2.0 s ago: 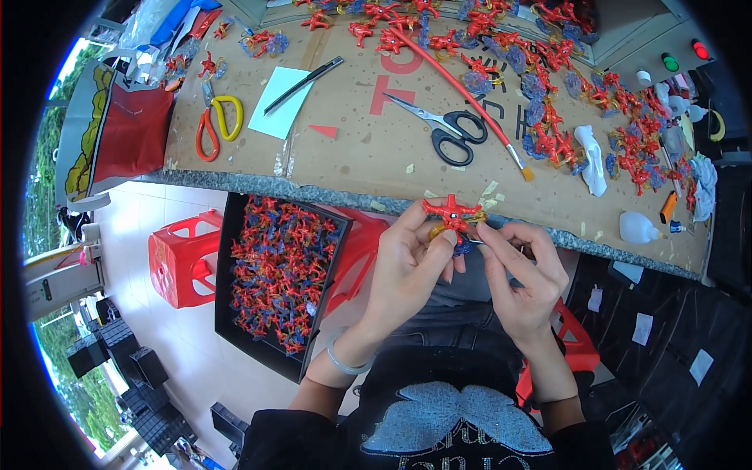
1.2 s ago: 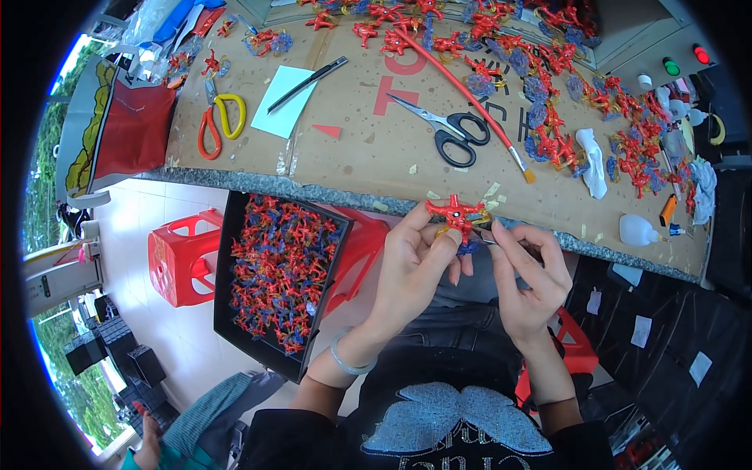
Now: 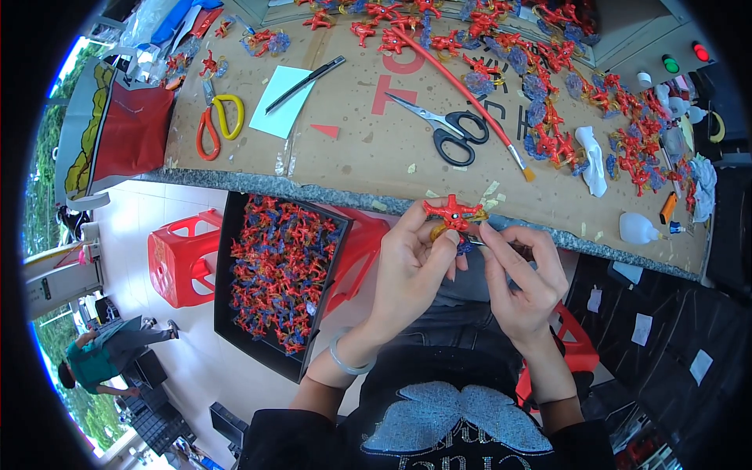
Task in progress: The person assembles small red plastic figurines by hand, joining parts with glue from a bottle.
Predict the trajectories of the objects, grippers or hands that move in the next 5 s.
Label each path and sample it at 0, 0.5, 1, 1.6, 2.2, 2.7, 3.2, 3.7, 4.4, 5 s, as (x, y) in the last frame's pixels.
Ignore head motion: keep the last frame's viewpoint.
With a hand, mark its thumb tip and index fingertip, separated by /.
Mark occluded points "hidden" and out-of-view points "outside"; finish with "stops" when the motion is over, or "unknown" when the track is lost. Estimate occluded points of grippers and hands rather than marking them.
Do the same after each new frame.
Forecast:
red figurine with yellow ring and blue base: (455, 221) (456, 222) (455, 218) (467, 225) (482, 244) (470, 238) (469, 241) (470, 248) stops
silver utility knife: (510, 248) (512, 251) (520, 245) (524, 236) (535, 236) (515, 253) (510, 250) (513, 252) (530, 255) (523, 254)
left hand: (454, 233)/(458, 202) (454, 232)/(461, 203) (459, 229)/(456, 202) (452, 232)/(454, 218) (478, 257)/(476, 201) (472, 245)/(471, 202) (468, 249)/(471, 204) (463, 262)/(481, 207) stops
right hand: (495, 255)/(491, 228) (500, 251)/(501, 226) (476, 253)/(489, 219) (486, 242)/(492, 210) (499, 232)/(505, 205) (513, 258)/(511, 235) (508, 256)/(510, 235) (509, 259)/(512, 234) (514, 260)/(521, 237) (517, 255)/(514, 240)

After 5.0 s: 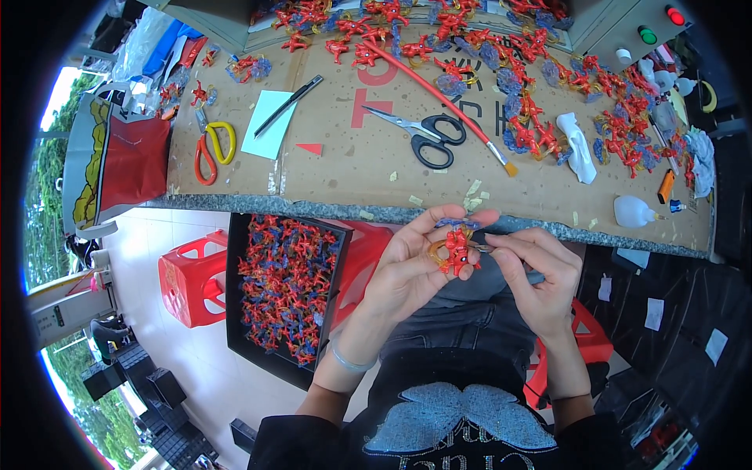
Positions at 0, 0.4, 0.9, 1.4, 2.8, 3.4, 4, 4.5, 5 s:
red figurine with yellow ring and blue base: (455, 249) (455, 251) (457, 253) (464, 255) (466, 254) (458, 254) (385, 224) (392, 229) (441, 237)
silver utility knife: (508, 250) (506, 252) (506, 256) (509, 257) (511, 259) (530, 256) (414, 132) stops
long red paintbrush: (444, 100) (444, 100) (444, 100) (444, 100) (444, 100) (444, 100) (444, 100) (439, 84) (580, 298)
left hand: (445, 260)/(461, 204) (444, 265)/(460, 209) (446, 269)/(463, 212) (450, 271)/(472, 214) (461, 262)/(469, 214) (445, 268)/(459, 210) (386, 243)/(387, 187) (404, 242)/(394, 188) (455, 251)/(447, 197)
right hand: (502, 252)/(498, 236) (500, 255)/(498, 241) (503, 258)/(501, 246) (510, 260)/(507, 245) (503, 261)/(509, 242) (517, 253)/(524, 229) (463, 135)/(456, 109) (496, 136)/(491, 121) (507, 265)/(521, 259)

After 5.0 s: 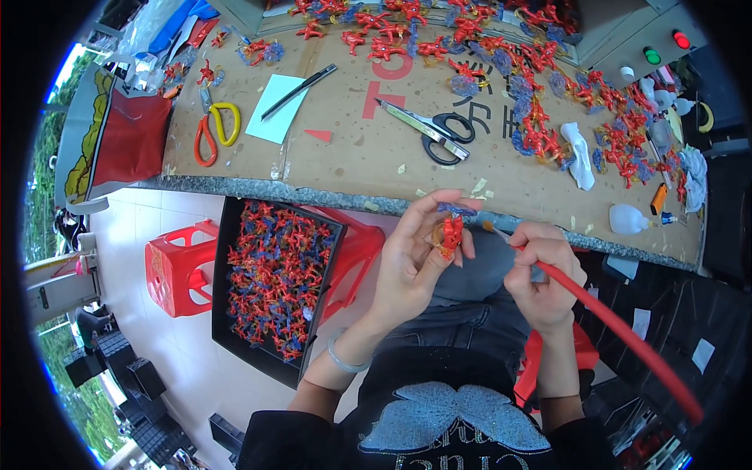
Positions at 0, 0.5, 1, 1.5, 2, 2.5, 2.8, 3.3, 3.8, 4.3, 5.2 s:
red figurine with yellow ring and blue base: (450, 230) (476, 248) (493, 263) (494, 254) (494, 272) (494, 258) (494, 257) (441, 243) (461, 250) (473, 240) (472, 240)
long red paintbrush: (582, 294) (582, 328) (558, 287) (552, 283) (560, 277) (562, 273) (564, 273) (494, 107) (505, 117) stops
left hand: (463, 244)/(457, 192) (490, 264)/(482, 206) (481, 263)/(499, 236) (486, 252)/(490, 233) (486, 256)/(491, 259) (493, 279)/(497, 245) (488, 275)/(493, 239) (450, 256)/(450, 221) (470, 265)/(467, 240) (472, 256)/(479, 235) (471, 254)/(476, 235)
right hand: (512, 261)/(527, 254) (527, 293)/(546, 293) (526, 269)/(534, 252) (505, 268)/(531, 266) (514, 254)/(535, 254) (522, 252)/(544, 253) (524, 248)/(542, 248) (507, 168)/(533, 172) (488, 248)/(485, 237) (494, 246)/(498, 240) (538, 253)/(556, 239)

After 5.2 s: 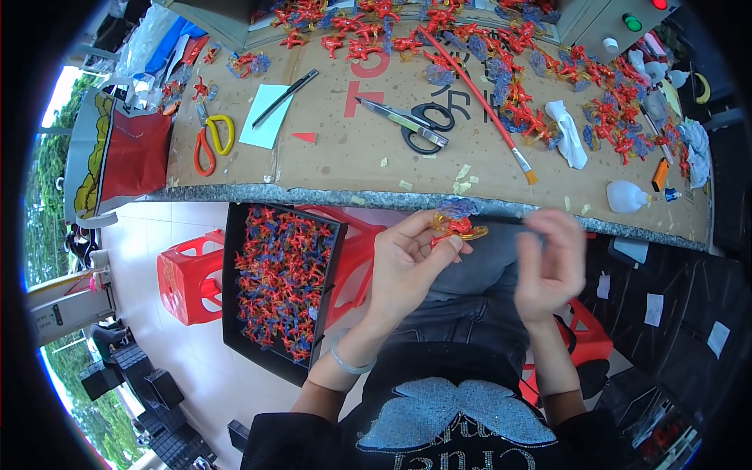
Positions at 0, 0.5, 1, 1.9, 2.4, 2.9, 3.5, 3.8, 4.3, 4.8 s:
red figurine with yellow ring and blue base: (458, 226) (469, 226) (465, 225) (462, 227) (462, 226) (462, 227) (463, 225) (443, 226) (450, 226) (451, 228)
white plastic glue bottle: (626, 196) (624, 198) (553, 257) (554, 257) (549, 264) (550, 267) (583, 259) (640, 209) (623, 187) (623, 187)
left hand: (457, 240)/(462, 221) (466, 237)/(474, 220) (465, 238)/(468, 218) (462, 251)/(462, 221) (463, 249)/(461, 219) (462, 249)/(459, 222) (462, 248)/(462, 223) (443, 242)/(445, 224) (447, 239)/(455, 221) (446, 241)/(454, 226)
right hand: (529, 235)/(546, 219) (614, 188)/(633, 181) (550, 278)/(554, 238) (532, 269)/(551, 235) (520, 273)/(548, 241) (521, 277)/(549, 242) (571, 270)/(581, 233) (627, 218)/(635, 187) (636, 206)/(642, 179) (655, 167)/(663, 170)

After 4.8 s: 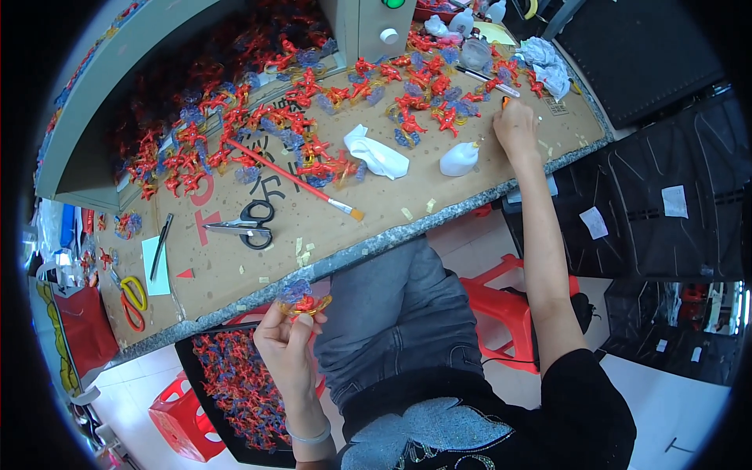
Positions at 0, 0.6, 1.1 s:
red figurine with yellow ring and blue base: (303, 301) (287, 303) (285, 309)
orange lighter: (506, 108) (529, 162) (521, 156)
left hand: (304, 313)/(305, 298) (288, 313)/(292, 299) (287, 322)/(286, 300)
right hand: (498, 112)/(509, 108) (538, 145)/(512, 151) (531, 133)/(509, 146)

